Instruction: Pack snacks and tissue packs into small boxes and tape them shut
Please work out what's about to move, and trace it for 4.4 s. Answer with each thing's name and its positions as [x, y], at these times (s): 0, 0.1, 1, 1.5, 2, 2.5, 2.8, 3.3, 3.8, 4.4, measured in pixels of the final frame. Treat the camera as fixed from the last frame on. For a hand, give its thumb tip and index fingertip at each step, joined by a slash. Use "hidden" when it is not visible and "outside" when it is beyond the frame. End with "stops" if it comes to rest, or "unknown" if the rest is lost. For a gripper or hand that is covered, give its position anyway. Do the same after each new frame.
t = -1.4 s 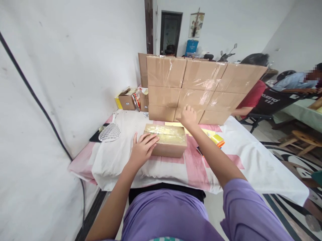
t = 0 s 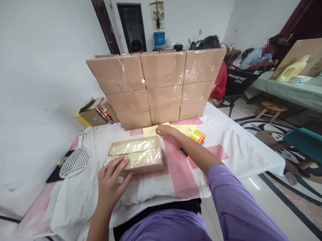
small brown cardboard box with taped flaps: [136, 156] [135, 155] [134, 155] [129, 152] [125, 151] [128, 151] [133, 151] [139, 151] stops
small white label sticker: hidden hidden hidden hidden [151, 127] [160, 139] [159, 144] [162, 148] stops
left hand: [129, 169]/[128, 159] [129, 169]/[128, 159] [123, 169]/[118, 158] [118, 168]/[110, 157] [114, 168]/[103, 157] [120, 168]/[111, 157] [125, 167]/[119, 156] [132, 166]/[129, 154] [133, 166]/[130, 154] [134, 164]/[131, 153]
right hand: [162, 135]/[158, 135] [162, 135]/[159, 135] [160, 128]/[157, 129] [157, 129]/[155, 128] [151, 130]/[150, 130] [158, 144]/[161, 142] [159, 145]/[161, 147] [160, 150]/[163, 151] [161, 149]/[163, 151] [162, 151]/[157, 148]

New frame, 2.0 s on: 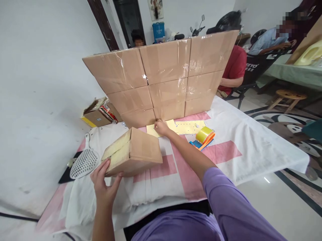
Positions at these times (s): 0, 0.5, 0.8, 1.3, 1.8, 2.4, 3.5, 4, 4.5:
small brown cardboard box with taped flaps: [131, 153] [134, 152] [135, 153] [136, 153] [134, 152] [133, 152] [129, 152] [128, 152] [174, 110]
small white label sticker: [155, 125] [166, 140] [165, 144] [170, 148] [171, 148] [168, 146] [163, 148] [170, 152] hidden
left hand: [121, 171]/[109, 161] [126, 170]/[117, 160] [132, 169]/[124, 158] [139, 168]/[135, 156] [140, 167]/[136, 156] [141, 166]/[137, 154] [133, 165]/[136, 154] unknown
right hand: [156, 129]/[155, 129] [164, 145]/[168, 142] [166, 146]/[168, 147] [167, 150]/[170, 151] [168, 149]/[170, 151] [169, 151]/[163, 148] [160, 168]/[157, 152] [163, 178]/[165, 137] [209, 127]/[228, 101]

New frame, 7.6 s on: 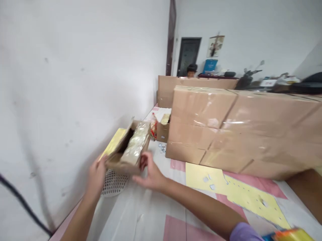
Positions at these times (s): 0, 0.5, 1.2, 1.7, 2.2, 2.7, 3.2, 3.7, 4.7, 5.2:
small open cardboard box with worn flaps: [131, 149] [208, 240] [228, 229] [223, 217] [220, 215] outside outside hidden outside outside
yellow snack box: hidden hidden [248, 209] [228, 189] [217, 183] hidden hidden hidden hidden hidden
right hand: [133, 182]/[138, 158] outside outside [212, 238]/outside outside outside [223, 225]/[218, 201] outside [242, 231]/[227, 194] [243, 213]/[236, 182]

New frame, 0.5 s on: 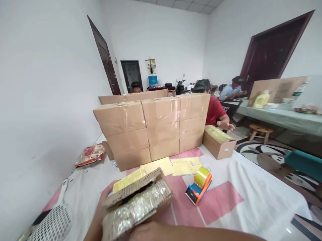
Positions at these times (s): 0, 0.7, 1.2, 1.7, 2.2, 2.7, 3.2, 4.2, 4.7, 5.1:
small open cardboard box with worn flaps: [137, 206] [159, 190] [155, 178] [148, 180] [153, 204] [158, 217] outside outside [167, 220] [174, 218]
yellow snack box: hidden [147, 168] [144, 163] [139, 162] [98, 166] [129, 182] [121, 184] [134, 225] [164, 222] [166, 209]
right hand: outside [156, 229]/[151, 230] [160, 208]/[156, 213] [159, 211]/[156, 214] [165, 205]/[161, 207] [156, 191]/[152, 177] [167, 213]/[161, 210] [165, 186]/[154, 168] [172, 175]/[167, 158] [174, 168]/[172, 165]

